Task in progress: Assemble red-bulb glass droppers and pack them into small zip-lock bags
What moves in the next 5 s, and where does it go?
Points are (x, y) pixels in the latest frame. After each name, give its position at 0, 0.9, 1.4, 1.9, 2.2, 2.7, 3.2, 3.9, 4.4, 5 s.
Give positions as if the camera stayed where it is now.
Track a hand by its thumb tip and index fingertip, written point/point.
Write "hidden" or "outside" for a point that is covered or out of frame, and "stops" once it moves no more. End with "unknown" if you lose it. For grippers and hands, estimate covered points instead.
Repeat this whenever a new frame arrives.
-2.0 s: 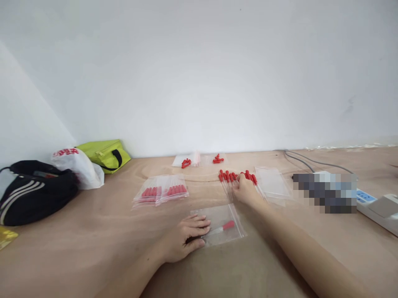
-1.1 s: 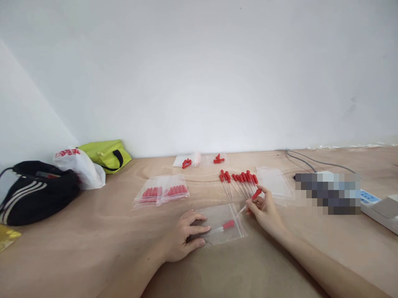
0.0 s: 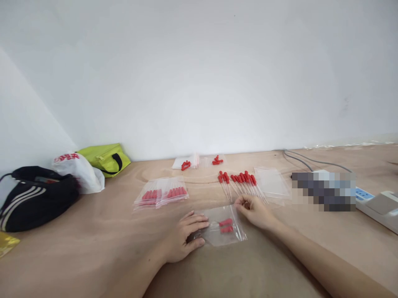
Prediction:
red-bulb glass dropper: hidden (249, 197) (227, 211) (221, 216) (215, 218) (214, 217) (212, 213) stops
red-bulb glass dropper: hidden hidden hidden hidden hidden (234, 185) (247, 194) (228, 207) (215, 218) (214, 216)
left hand: (205, 242)/(212, 225) (203, 237)/(209, 223) (203, 239)/(208, 216) (203, 239)/(207, 216) (203, 239)/(208, 216) (202, 240)/(210, 224) (202, 239)/(210, 220) (202, 239)/(210, 219) (202, 239)/(212, 225) (202, 238)/(210, 223)
right hand: (235, 205)/(236, 209) (245, 195)/(254, 180) (237, 203)/(239, 201) (231, 209)/(234, 206) (230, 210)/(228, 205) (232, 187)/(230, 182) (244, 189)/(253, 174) (233, 205)/(233, 201) (232, 205)/(232, 204) (228, 185)/(226, 183)

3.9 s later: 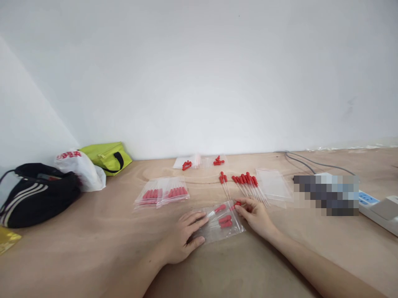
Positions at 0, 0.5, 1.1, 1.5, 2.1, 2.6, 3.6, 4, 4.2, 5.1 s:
clear zip-lock bag: (218, 222) (217, 222) (218, 222) (217, 220) (217, 221) (217, 220) (216, 222) (216, 231) (214, 226) (194, 188)
red-bulb glass dropper: (229, 208) (215, 219) (215, 217) (214, 216) (214, 216) (214, 216) (213, 216) hidden hidden hidden
red-bulb glass dropper: hidden hidden (227, 186) (243, 188) (245, 203) (234, 214) (215, 221) hidden hidden hidden
left hand: (203, 240)/(211, 220) (202, 240)/(212, 226) (202, 239)/(210, 224) (201, 238)/(210, 222) (200, 238)/(210, 223) (201, 239)/(209, 218) (197, 226)/(207, 219) (214, 240)/(224, 229) (213, 235)/(221, 223) (194, 198)/(199, 193)
right hand: (234, 206)/(234, 202) (233, 207)/(233, 205) (229, 186)/(227, 184) (240, 189)/(240, 178) (243, 199)/(250, 193) (240, 205)/(241, 205) (231, 218)/(230, 205) (233, 214)/(231, 214) (240, 203)/(238, 208) (260, 182)/(267, 185)

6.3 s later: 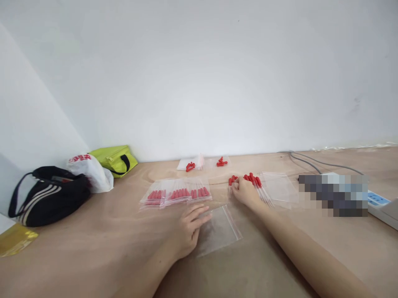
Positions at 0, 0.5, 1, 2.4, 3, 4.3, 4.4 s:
clear zip-lock bag: (216, 230) (214, 230) (216, 231) (214, 230) (224, 223) stops
red-bulb glass dropper: (236, 187) (240, 187) (247, 202) (222, 228) stops
red-bulb glass dropper: hidden hidden (230, 193) (230, 193) (230, 193) (255, 199) (255, 200)
left hand: (202, 224)/(216, 219) (218, 243)/(223, 228) (220, 245)/(225, 225) (218, 242)/(224, 219) (210, 237)/(216, 226) stops
right hand: (235, 186)/(235, 184) (240, 189)/(240, 177) (246, 200)/(256, 190) (233, 226)/(236, 226) (239, 214)/(238, 220) (258, 192)/(261, 188) (258, 193)/(262, 189)

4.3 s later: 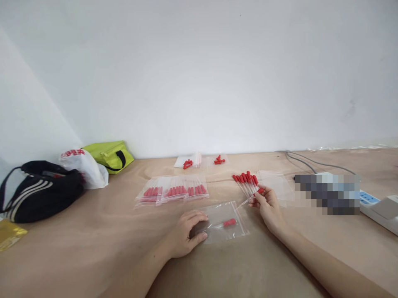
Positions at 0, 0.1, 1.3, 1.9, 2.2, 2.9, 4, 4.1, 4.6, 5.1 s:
red-bulb glass dropper: (251, 198) (251, 198) (218, 221) (218, 221) (218, 221) (220, 226) (220, 225) (220, 225) (220, 225) hidden
red-bulb glass dropper: hidden hidden (249, 183) (249, 183) (250, 196) (242, 207) (219, 221) (219, 221) (219, 221) hidden
red-bulb glass dropper: hidden hidden hidden hidden hidden hidden (247, 184) (247, 183) (242, 200) (224, 216)
left hand: (205, 235)/(210, 223) (206, 235)/(210, 222) (205, 236)/(214, 226) (205, 235)/(214, 225) (205, 235)/(213, 225) (205, 235)/(211, 219) (205, 236)/(207, 230) (205, 235)/(207, 230) (205, 236)/(210, 223) (204, 235)/(210, 217)
right hand: (254, 191)/(258, 187) (254, 191)/(258, 188) (242, 181)/(246, 183) (244, 182)/(246, 175) (247, 193)/(256, 181) (246, 203)/(251, 202) (238, 179)/(243, 176) (240, 180)/(245, 171) (246, 194)/(247, 191) (232, 207)/(236, 207)

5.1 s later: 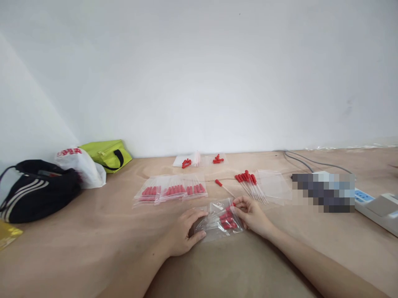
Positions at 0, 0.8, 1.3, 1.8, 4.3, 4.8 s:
clear zip-lock bag: (218, 219) (220, 221) (219, 220) (219, 219) (204, 186) (204, 186)
clear zip-lock bag: hidden hidden hidden hidden (272, 183) (258, 164)
red-bulb glass dropper: (223, 215) (216, 211) (215, 211) (215, 211) hidden hidden
red-bulb glass dropper: (225, 188) (218, 194) (251, 194) (244, 197) hidden hidden
left hand: (203, 234)/(209, 216) (204, 234)/(213, 221) (203, 233)/(213, 219) (204, 233)/(213, 218) (197, 220)/(202, 211) (196, 216)/(199, 202)
right hand: (231, 206)/(234, 206) (216, 194)/(213, 187) (252, 187)/(259, 182) (246, 194)/(253, 190) (269, 177)/(276, 178) (246, 163)/(247, 166)

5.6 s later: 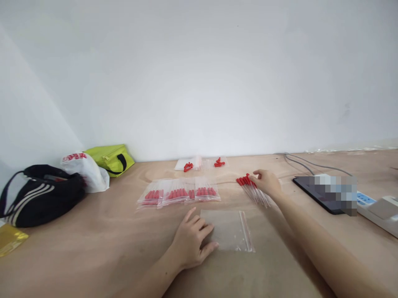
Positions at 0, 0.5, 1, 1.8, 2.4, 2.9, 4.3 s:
clear zip-lock bag: (226, 231) (227, 232) (223, 227) (222, 227) (217, 220) (220, 221) (223, 224)
red-bulb glass dropper: (261, 188) (257, 178) (251, 206) (250, 206) (229, 215) (220, 226) (221, 228)
red-bulb glass dropper: hidden hidden hidden hidden (260, 191) (260, 191) (247, 204)
left hand: (216, 243)/(217, 229) (213, 243)/(220, 227) (212, 244)/(220, 229) (213, 244)/(220, 229) (210, 235)/(215, 217) (210, 231)/(214, 225) (210, 235)/(216, 219)
right hand: (250, 177)/(252, 177) (250, 169)/(250, 171) (254, 188)/(254, 189) (254, 190)/(254, 192) (237, 215)/(241, 214) (232, 223)/(234, 225) (247, 199)/(252, 195)

